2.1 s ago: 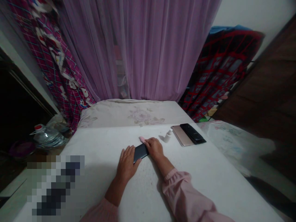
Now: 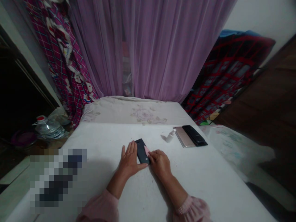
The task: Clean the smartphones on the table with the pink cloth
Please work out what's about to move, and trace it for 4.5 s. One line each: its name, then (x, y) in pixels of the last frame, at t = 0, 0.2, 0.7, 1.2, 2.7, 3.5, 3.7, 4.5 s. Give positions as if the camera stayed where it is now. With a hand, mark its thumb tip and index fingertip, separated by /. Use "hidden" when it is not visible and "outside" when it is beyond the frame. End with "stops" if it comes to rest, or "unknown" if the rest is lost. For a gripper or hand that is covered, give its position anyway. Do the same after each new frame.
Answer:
black smartphone: (142, 152) (142, 152) (142, 158) (143, 157) (145, 158) stops
pink cloth: (147, 151) (140, 139) (154, 150) (147, 142) (141, 153) (144, 151) (149, 149) (146, 152)
left hand: (145, 163)/(137, 143) (145, 164)/(137, 144) (134, 161)/(135, 148) (140, 166)/(137, 152) stops
right hand: (150, 155)/(147, 153) (142, 142)/(141, 141) (157, 153)/(155, 152) (148, 143)/(146, 143) (144, 164)/(141, 153) (148, 162)/(145, 152) (151, 158)/(149, 148) (144, 164)/(141, 151)

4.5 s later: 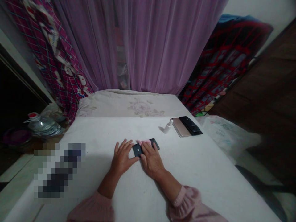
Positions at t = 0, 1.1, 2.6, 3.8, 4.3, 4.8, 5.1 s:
pink cloth: (145, 143) (150, 139) (150, 142) (148, 140) (140, 146) (137, 146) (160, 150)
right hand: (143, 154)/(140, 143) (151, 151)/(150, 140) (154, 149)/(150, 142) (148, 141)/(147, 142) (141, 145)/(140, 146) (137, 147)/(136, 147) (163, 144)/(160, 144)

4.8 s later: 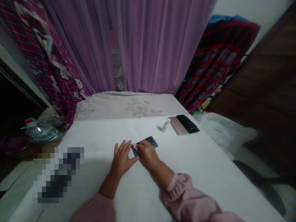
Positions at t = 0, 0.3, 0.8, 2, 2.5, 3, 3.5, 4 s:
pink cloth: (136, 146) (159, 149) (161, 152) (161, 150) (157, 146) (138, 147) (147, 142) (156, 139)
left hand: (136, 155)/(134, 145) (136, 155)/(132, 145) (135, 149)/(132, 148) (134, 151)/(135, 147) (137, 153)/(139, 148) stops
right hand: (136, 148)/(134, 148) (161, 144)/(159, 143) (164, 146)/(161, 144) (165, 144)/(161, 142) (160, 141)/(156, 138) (141, 150)/(137, 147) (149, 144)/(145, 142) (159, 139)/(155, 137)

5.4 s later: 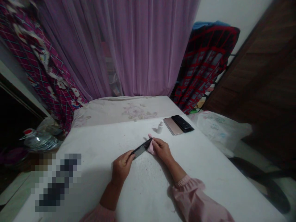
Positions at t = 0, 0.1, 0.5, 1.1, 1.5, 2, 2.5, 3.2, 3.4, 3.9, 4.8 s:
black smartphone: (142, 149) (140, 150) (140, 147) (138, 149) (126, 142) (123, 138) stops
pink cloth: (151, 146) (150, 149) (149, 143) (150, 148) (150, 154) (150, 155) stops
shiny lavender smartphone: (59, 180) (59, 180) (59, 180) (59, 180) (59, 180) (59, 180) (58, 181) (81, 184) (94, 180) (98, 189) (98, 189)
left hand: (133, 155)/(134, 151) (131, 153)/(132, 151) (134, 151)/(136, 147) (132, 154)/(134, 149) (124, 140)/(125, 142) (118, 140)/(118, 140) (76, 175)/(60, 172) (87, 187)/(76, 179) (97, 184)/(88, 175) (81, 218)/(78, 213) outside
right hand: (153, 142)/(150, 139) (152, 142)/(149, 140) (149, 138)/(146, 136) (148, 143)/(144, 141) (152, 147)/(149, 147) (152, 148)/(149, 148) (151, 149)/(149, 148) stops

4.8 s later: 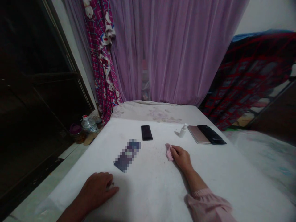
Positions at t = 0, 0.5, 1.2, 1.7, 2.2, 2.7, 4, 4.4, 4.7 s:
pink cloth: (169, 153) (170, 152) (174, 150) (165, 150) (159, 147) (160, 144) (153, 152) (153, 146) (161, 152)
shiny lavender smartphone: (128, 156) (134, 153) (163, 150) (163, 151) (164, 151) (163, 151) (164, 148) stops
left hand: (116, 185)/(109, 187) (133, 161)/(127, 147) (161, 162)/(157, 143) (157, 161)/(154, 148) (156, 161)/(154, 148) (157, 161)/(155, 148) (153, 160)/(153, 149) stops
right hand: (172, 148)/(169, 147) (173, 147)/(171, 145) (176, 148)/(173, 145) (169, 153)/(165, 149) (160, 148)/(158, 149) (161, 144)/(160, 147) (154, 153)/(153, 157) (155, 149)/(153, 149) (163, 154)/(161, 154)

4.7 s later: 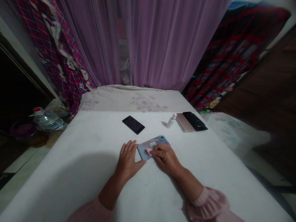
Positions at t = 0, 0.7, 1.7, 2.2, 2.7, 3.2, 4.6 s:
pink cloth: (149, 151) (157, 148) (167, 144) (163, 135) (162, 133) (162, 136) (157, 137)
left hand: (142, 159)/(139, 146) (141, 156)/(140, 142) (149, 153)/(147, 139) stops
right hand: (152, 153)/(149, 154) (160, 150)/(155, 149) (170, 146)/(165, 143) (166, 138)/(162, 136) (164, 135)/(161, 135) (165, 137)/(161, 136) (158, 138)/(155, 139)

